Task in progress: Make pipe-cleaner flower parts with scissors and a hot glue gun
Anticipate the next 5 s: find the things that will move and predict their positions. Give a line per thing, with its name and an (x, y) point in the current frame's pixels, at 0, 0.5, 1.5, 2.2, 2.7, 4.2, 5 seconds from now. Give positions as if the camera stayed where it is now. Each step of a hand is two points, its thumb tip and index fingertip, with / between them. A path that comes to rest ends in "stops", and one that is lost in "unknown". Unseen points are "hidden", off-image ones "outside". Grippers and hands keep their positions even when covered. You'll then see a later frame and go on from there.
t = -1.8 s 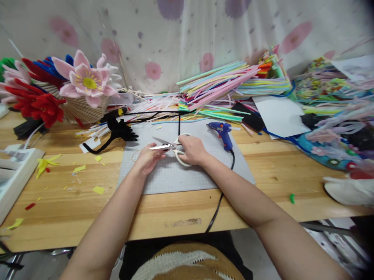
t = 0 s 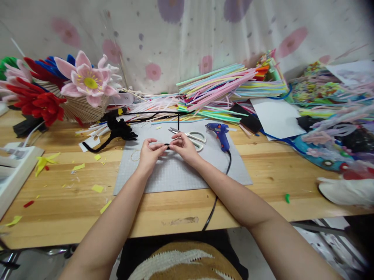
small black pipe-cleaner coil: (167, 146) (168, 146) (171, 148) (167, 148) (156, 150) (172, 146) (172, 147)
left hand: (168, 147)/(156, 141) (170, 148)/(156, 143) (174, 150)/(160, 144) (166, 148)/(157, 143) (154, 151)/(153, 145) (174, 149)/(165, 145) (174, 150)/(165, 145)
right hand: (168, 146)/(173, 139) (170, 146)/(175, 137) (171, 146)/(181, 142) (180, 139)/(181, 136) (181, 136)/(181, 137) (173, 146)/(176, 139) (173, 141)/(175, 140)

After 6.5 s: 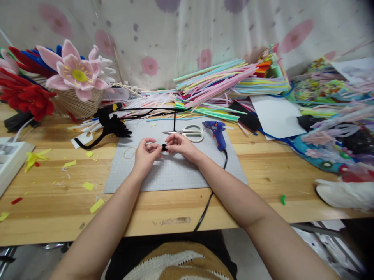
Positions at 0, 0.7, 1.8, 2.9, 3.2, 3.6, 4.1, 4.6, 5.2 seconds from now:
white-handled scissors: (185, 133) (185, 133) (185, 133) (185, 133) (185, 133) (185, 133) (183, 133) (187, 134) (189, 145)
right hand: (165, 148)/(167, 142) (164, 148)/(168, 142) (165, 146)/(169, 141) (165, 147)/(169, 142) (165, 148)/(168, 142) (164, 143)/(169, 141) (190, 135)/(185, 133) (194, 136)/(193, 135) (193, 149)/(196, 144)

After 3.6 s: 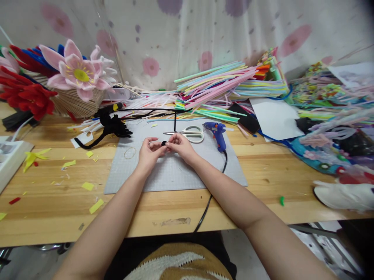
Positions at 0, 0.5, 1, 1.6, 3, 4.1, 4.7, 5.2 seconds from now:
white-handled scissors: (185, 135) (183, 134) (188, 135) (189, 146) (188, 147) (188, 146) (187, 148) (189, 144)
right hand: (164, 144)/(170, 142) (190, 136)/(186, 134) (194, 137)/(193, 135) (193, 150)/(196, 145) (194, 149)/(194, 144) (195, 147)/(195, 144) (195, 148)/(194, 145) (196, 146)/(196, 143)

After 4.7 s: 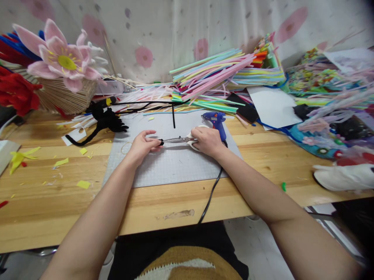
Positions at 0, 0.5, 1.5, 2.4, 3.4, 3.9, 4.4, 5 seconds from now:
white-handled scissors: (186, 140) (188, 136) (191, 133) stops
small black pipe-cleaner coil: (161, 142) (161, 141) (163, 140) (169, 158) (167, 146) stops
left hand: (162, 141)/(156, 133) (162, 140)/(156, 132) (163, 136)/(161, 129) (143, 132)/(140, 125) (166, 147)/(161, 138) (166, 147)/(160, 137) (165, 147)/(160, 137) (164, 141)/(160, 135)
right hand: (194, 140)/(193, 137) (195, 138)/(195, 135) (164, 140)/(170, 131) (174, 161)/(162, 150) (168, 140)/(169, 134) (167, 145)/(168, 135) (168, 145)/(170, 135) (168, 142)/(172, 135)

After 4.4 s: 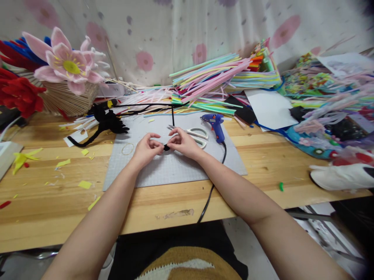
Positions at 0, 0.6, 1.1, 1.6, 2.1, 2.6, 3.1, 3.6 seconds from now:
right hand: (168, 146)/(170, 136) (168, 143)/(171, 136) (167, 144)/(170, 135) (167, 142)/(169, 136) (168, 142)/(172, 134) (170, 137)/(171, 134) (174, 141)/(167, 135) (171, 143)/(169, 134)

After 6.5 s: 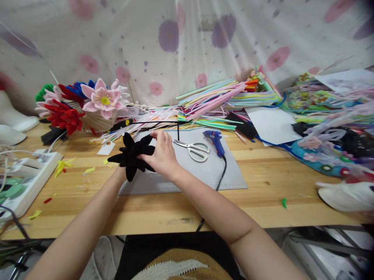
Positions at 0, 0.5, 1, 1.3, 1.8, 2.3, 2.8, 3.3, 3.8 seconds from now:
small black pipe-cleaner coil: (134, 156) (140, 156) (144, 156) (161, 145) (167, 150) (166, 154) (163, 154) stops
black pipe-cleaner flower with stem: hidden hidden (141, 156) (128, 143) (126, 145) (120, 145) stops
right hand: (139, 155)/(149, 136) (151, 151)/(151, 151) (147, 155)/(148, 154) (163, 146)/(163, 147) (169, 151)/(170, 151) (168, 154)/(169, 156) (177, 150)/(176, 147) (177, 147)/(174, 143) (175, 142)/(178, 151)

